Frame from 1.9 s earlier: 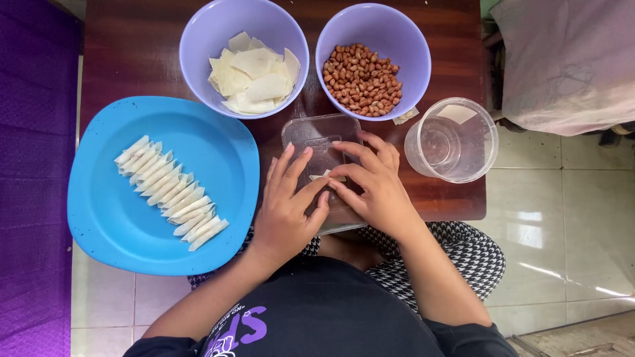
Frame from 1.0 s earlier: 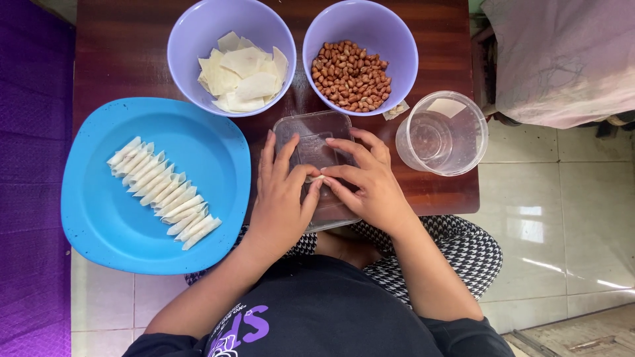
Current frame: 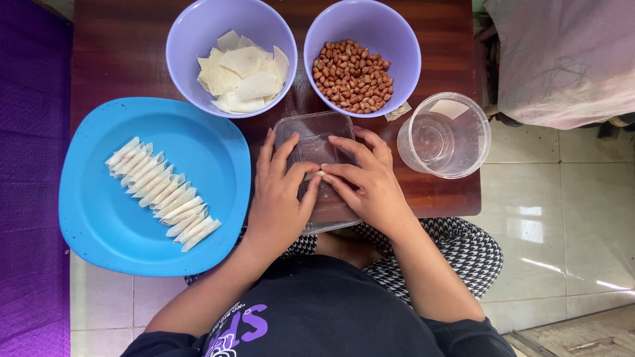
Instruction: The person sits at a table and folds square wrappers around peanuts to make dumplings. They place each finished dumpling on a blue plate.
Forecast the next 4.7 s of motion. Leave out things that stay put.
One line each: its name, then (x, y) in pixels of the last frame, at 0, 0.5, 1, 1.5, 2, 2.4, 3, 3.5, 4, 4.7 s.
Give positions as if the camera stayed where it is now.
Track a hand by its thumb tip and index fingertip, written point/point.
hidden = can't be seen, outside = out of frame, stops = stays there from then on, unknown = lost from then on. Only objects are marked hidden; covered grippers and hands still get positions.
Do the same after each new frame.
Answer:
square white dumpling wrapper: (320, 173) (320, 175) (324, 178) (322, 177) (322, 196) (321, 218) (253, 268) (186, 274) (169, 263) (165, 253)
left hand: (318, 177)/(315, 170) (323, 178)/(318, 171) (324, 180)/(318, 174) (327, 181)/(323, 174) (336, 196)/(335, 191) (332, 223)/(338, 200) (260, 279)/(264, 254) (199, 280)/(199, 264) (182, 262)/(187, 259) (178, 252)/(180, 254)
right hand: (325, 176)/(322, 169) (326, 175)/(323, 168) (327, 181)/(324, 172) (325, 179)/(322, 164) (340, 194)/(331, 189) (334, 216)/(332, 211) (275, 267)/(265, 257) (218, 269)/(206, 261) (198, 253)/(196, 250) (192, 245)/(195, 241)

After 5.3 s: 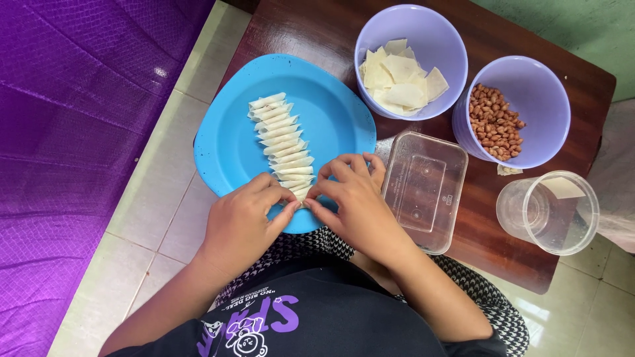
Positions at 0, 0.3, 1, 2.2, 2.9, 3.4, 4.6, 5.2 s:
square white dumpling wrapper: (301, 201) (302, 201) hidden (317, 202) stops
square white dumpling wrapper: (405, 95) (405, 95) (405, 95) (428, 83) (439, 210) (435, 218) (442, 221) (425, 203)
left hand: (291, 204)/(290, 205) (294, 205)/(293, 203) (362, 172)/(358, 161) (413, 91)/(412, 84) (429, 221)/(449, 202) (430, 215)/(439, 207) (437, 218)/(446, 217) (396, 203)/(422, 177)
right hand: (308, 204)/(312, 201) (308, 205)/(312, 202) (425, 155)/(423, 140) (433, 98)/(445, 89) (448, 217)/(457, 179) (439, 225)/(447, 198) (442, 227)/(447, 215) (434, 208)/(439, 195)

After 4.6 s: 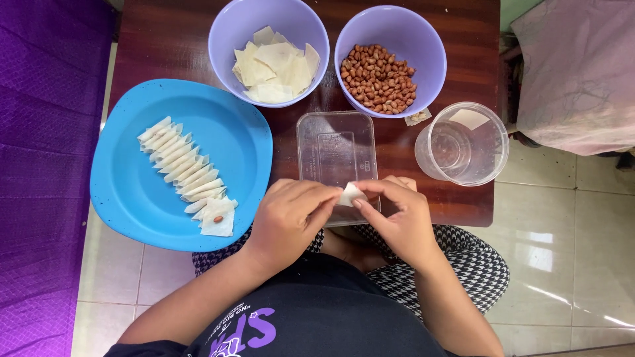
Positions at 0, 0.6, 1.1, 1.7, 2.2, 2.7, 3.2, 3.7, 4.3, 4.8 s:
square white dumpling wrapper: (218, 218) (218, 218) (218, 218) (218, 218) (211, 225) (212, 222) (215, 222) (258, 166) (320, 84) (286, 75)
square white dumpling wrapper: (350, 195) (341, 182) stops
left hand: (334, 196)/(340, 193) (314, 191)/(328, 159) (310, 187)/(335, 158) (276, 242)/(276, 226) (220, 255)/(208, 229) (219, 253)/(215, 244) (216, 250)/(213, 243) (295, 198)/(314, 175) (312, 74)/(327, 53) (323, 215)/(327, 193)
right hand: (356, 201)/(354, 189) (347, 185)/(345, 170) (347, 182)/(346, 168) (299, 226)/(296, 203) (221, 245)/(205, 211) (220, 245)/(215, 229) (231, 240)/(221, 228) (319, 194)/(313, 177) (330, 78)/(327, 69) (354, 177)/(349, 160)

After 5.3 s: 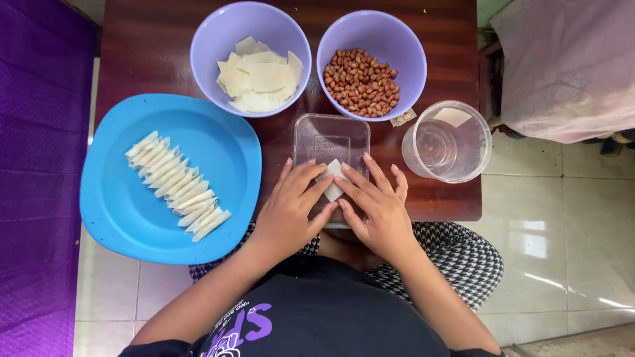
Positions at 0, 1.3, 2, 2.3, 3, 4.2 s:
square white dumpling wrapper: (334, 180) (330, 183) (330, 195) (330, 195) (330, 180) (332, 180)
left hand: (335, 202)/(331, 177) (331, 207)/(331, 178) (353, 106)/(344, 107) (361, 100)/(354, 95) (320, 192)/(329, 172) (328, 190)/(329, 184)
right hand: (340, 198)/(334, 179) (359, 189)/(353, 168) (364, 127)/(365, 118) (369, 116)/(374, 101) (330, 192)/(331, 187) (335, 199)/(331, 187)

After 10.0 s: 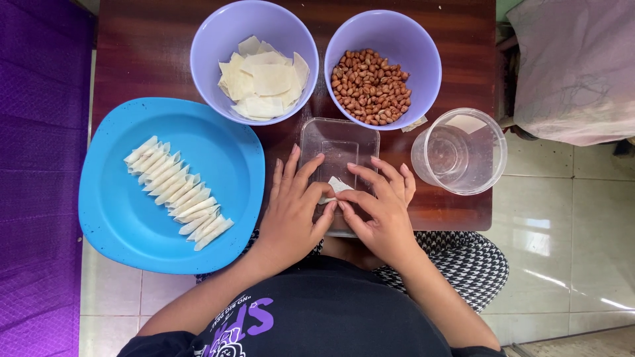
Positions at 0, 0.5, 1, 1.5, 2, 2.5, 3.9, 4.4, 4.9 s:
right hand: (338, 201)/(336, 196) (339, 198)/(337, 192) (339, 196)/(336, 190) (338, 197)/(339, 192) (339, 196)/(338, 190) (339, 196)/(338, 189) (440, 168)/(436, 160) (361, 211)/(343, 182) (343, 201)/(334, 184)

